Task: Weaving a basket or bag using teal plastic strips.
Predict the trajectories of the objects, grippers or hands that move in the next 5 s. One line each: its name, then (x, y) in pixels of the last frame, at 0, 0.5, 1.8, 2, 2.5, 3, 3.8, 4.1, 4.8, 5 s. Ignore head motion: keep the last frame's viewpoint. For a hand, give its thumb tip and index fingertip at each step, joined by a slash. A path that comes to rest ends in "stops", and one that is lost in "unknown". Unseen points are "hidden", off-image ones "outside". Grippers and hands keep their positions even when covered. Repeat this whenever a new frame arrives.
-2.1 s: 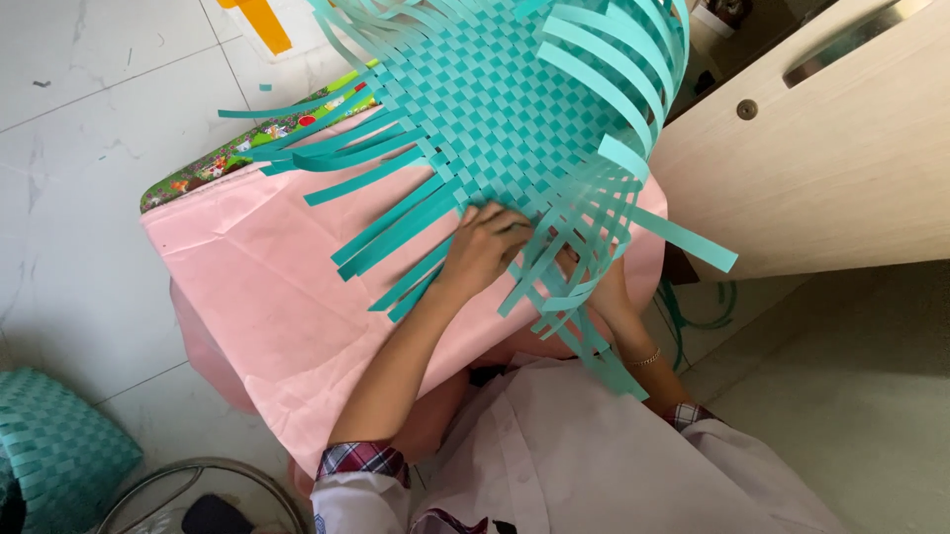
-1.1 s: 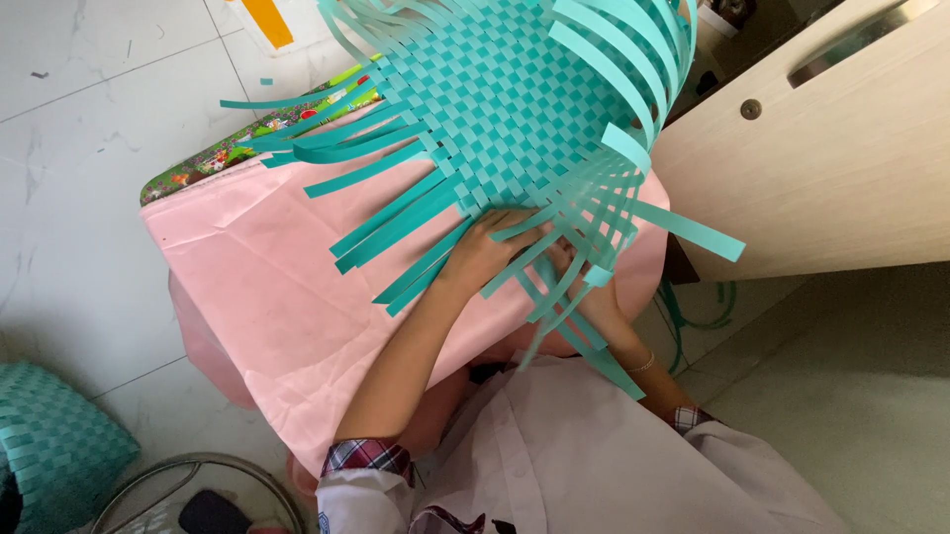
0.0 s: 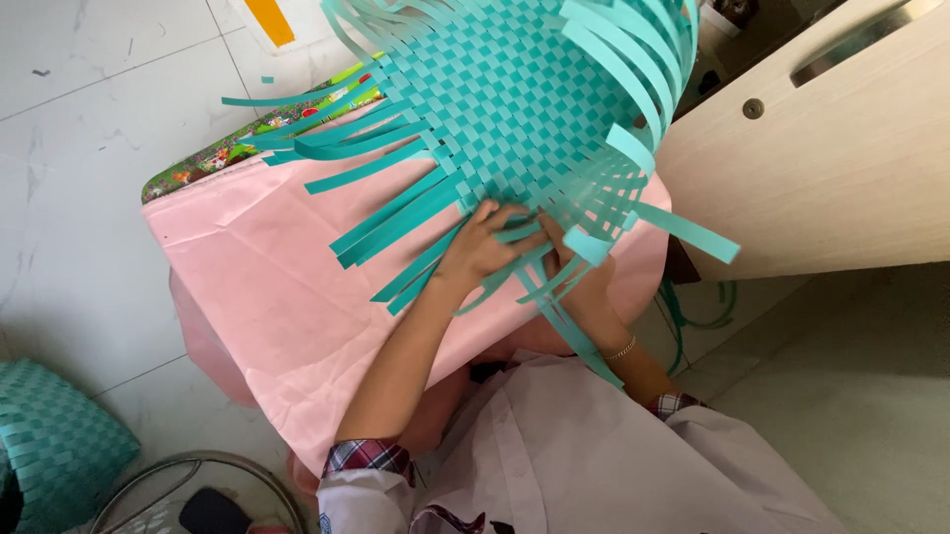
left hand: (529, 239)/(536, 238) (514, 200)/(504, 174) (545, 248)/(551, 246) (540, 251)/(562, 232) (570, 258)/(573, 246) (561, 235)/(569, 228) (529, 212)/(529, 205) (533, 216)/(534, 215) (551, 220)/(544, 204) (548, 215)/(546, 205)
right hand: (546, 244)/(552, 218) (557, 250)/(560, 253) (563, 249)/(568, 247) (584, 264)/(587, 292) (591, 252)/(582, 253) (574, 238)/(590, 242) (540, 181)/(530, 183) (545, 175)/(537, 181) (554, 177)/(551, 177) (554, 172)/(550, 169)

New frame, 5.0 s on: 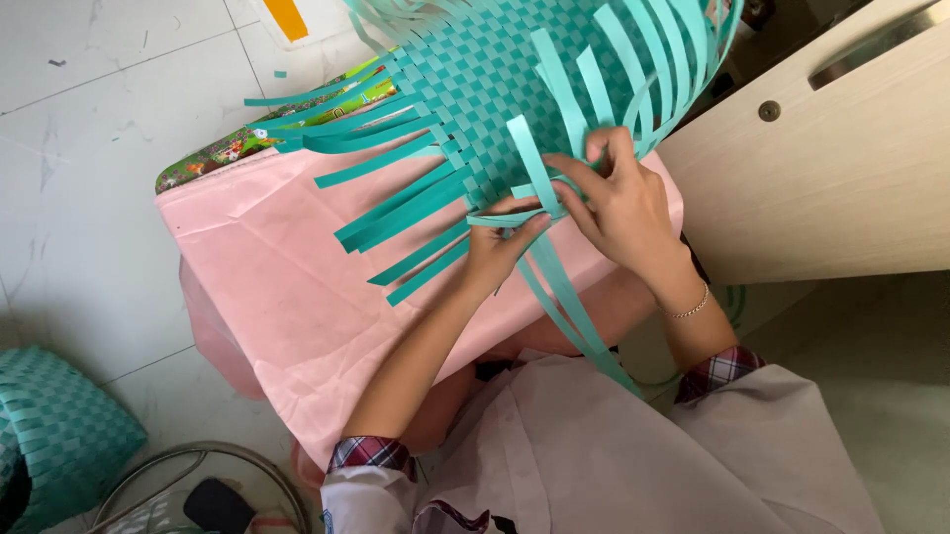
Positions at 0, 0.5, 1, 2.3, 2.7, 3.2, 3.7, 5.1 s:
partly woven teal plastic basket: (534, 93) (530, 93) (533, 88) (487, 24) (495, 18) (479, 12) (478, 13) (488, 16)
left hand: (555, 213)/(552, 203) (534, 203)/(533, 201) (562, 217)/(547, 195) (314, 123)/(315, 88) (364, 127)/(353, 126) (378, 130)/(367, 129) (390, 124)/(382, 124) (383, 125)/(371, 126)
right hand: (562, 170)/(557, 167) (575, 188)/(569, 188) (565, 170)/(572, 163) outside/(465, 4) outside/(484, 7) outside/(486, 17) outside/(502, 31) (480, 2)/(500, 41)

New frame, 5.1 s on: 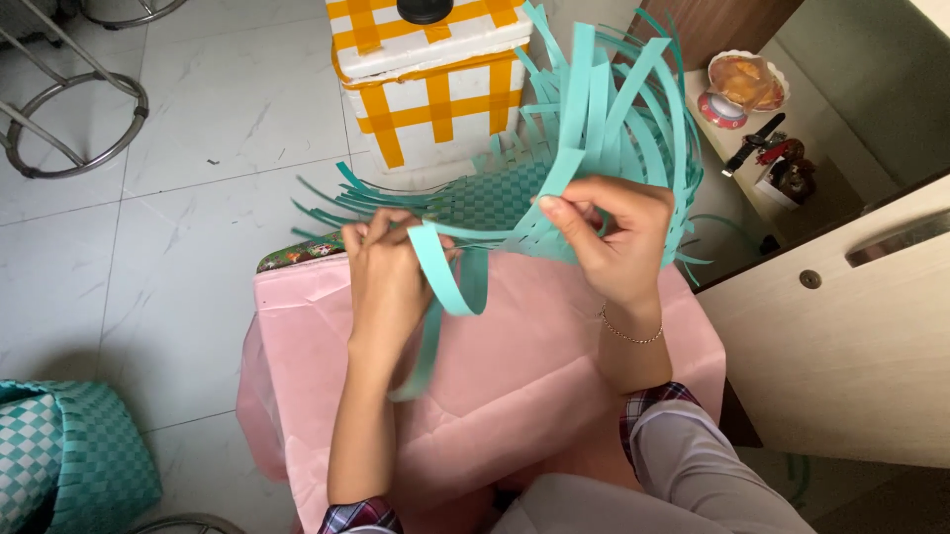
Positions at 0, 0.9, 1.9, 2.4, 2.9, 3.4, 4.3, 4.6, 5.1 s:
partly woven teal plastic basket: (549, 196) (558, 204) (536, 234) (530, 243) (529, 243) (527, 236) (462, 239) (452, 228) (481, 247)
left hand: (458, 254)/(450, 254) (491, 271)/(492, 260) (494, 368)/(544, 247) (462, 392)/(474, 228) (533, 364)/(509, 344) (520, 329)/(512, 323) (426, 321)/(447, 328) (391, 388)/(316, 347) (243, 401)/(336, 288)
right hand: (544, 192)/(555, 217) (471, 251)/(467, 272) (591, 316)/(616, 298) (603, 315)/(636, 300) (575, 331)/(586, 305) (572, 349)/(582, 333) (437, 266)/(408, 274) (425, 264)/(427, 265) (548, 193)/(586, 171)

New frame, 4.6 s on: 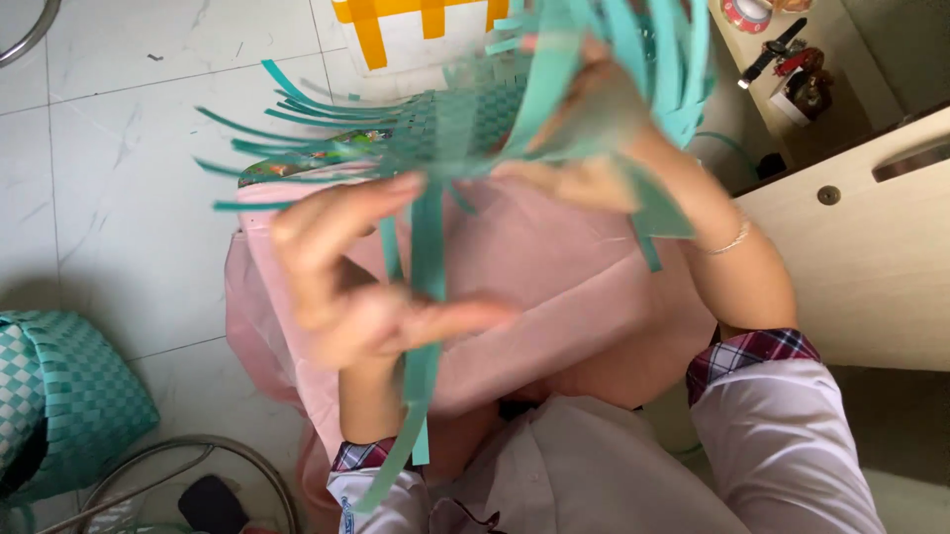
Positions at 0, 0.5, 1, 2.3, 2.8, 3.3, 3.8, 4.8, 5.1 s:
partly woven teal plastic basket: (527, 119) (596, 136) (545, 118) (529, 122) (531, 129) (534, 145) (552, 148) (516, 153) (528, 154)
left hand: (495, 308)/(417, 259) (340, 326)/(421, 185) (457, 117)/(427, 70) (419, 183)/(416, 119) (419, 176)/(423, 124) (468, 138)/(435, 89) (495, 147)/(456, 81) (431, 154)/(343, 49) (436, 157)/(367, 54)
right hand: (495, 164)/(490, 167) (647, 75)/(704, 44) unknown

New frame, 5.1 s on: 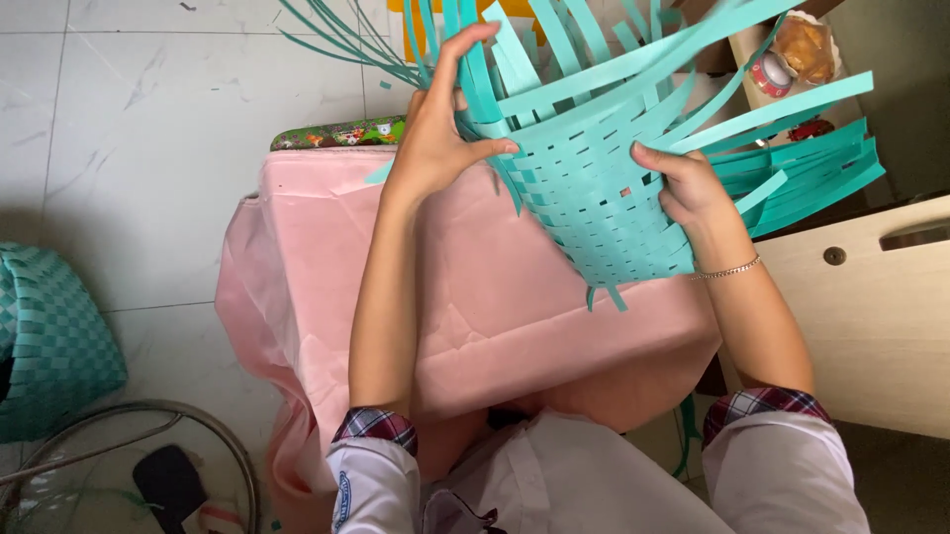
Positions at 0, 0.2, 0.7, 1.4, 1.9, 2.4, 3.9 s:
partly woven teal plastic basket: (601, 163) (610, 168) (628, 180) (647, 188) (652, 198) (665, 203) (666, 210)
left hand: (522, 148)/(491, 34) (519, 160)/(513, 55) (544, 161)/(522, 27) (567, 165)/(533, 31) (610, 175)/(576, 60) (612, 188)/(567, 53) (587, 204)/(597, 62)
right hand: (633, 151)/(633, 147) (653, 207)/(638, 153) (681, 214)/(643, 132) (812, 97)/(799, 81) (646, 163)/(642, 138) (610, 171)/(588, 147) (650, 165)/(683, 154)

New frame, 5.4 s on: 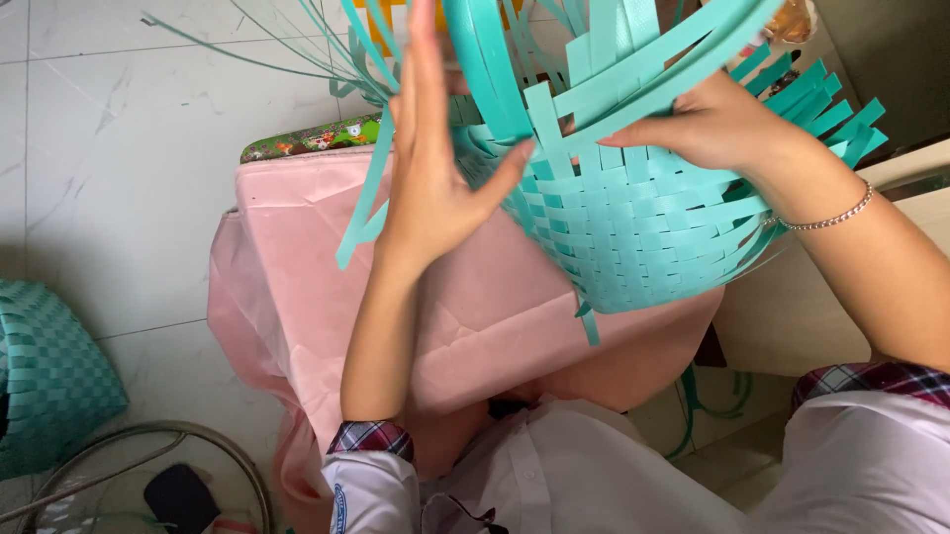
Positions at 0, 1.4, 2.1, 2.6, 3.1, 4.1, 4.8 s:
left hand: (533, 139)/(431, 25) (548, 174)/(521, 41) (538, 200)/(543, 52) (537, 190)/(552, 70) (552, 181)/(520, 34) (550, 148)/(502, 24) (585, 166)/(525, 35)
right hand: (610, 138)/(585, 110) (591, 155)/(565, 121) (574, 180)/(557, 128) (585, 168)/(571, 140) (576, 174)/(566, 153) (588, 139)/(590, 127) (578, 164)/(568, 89)

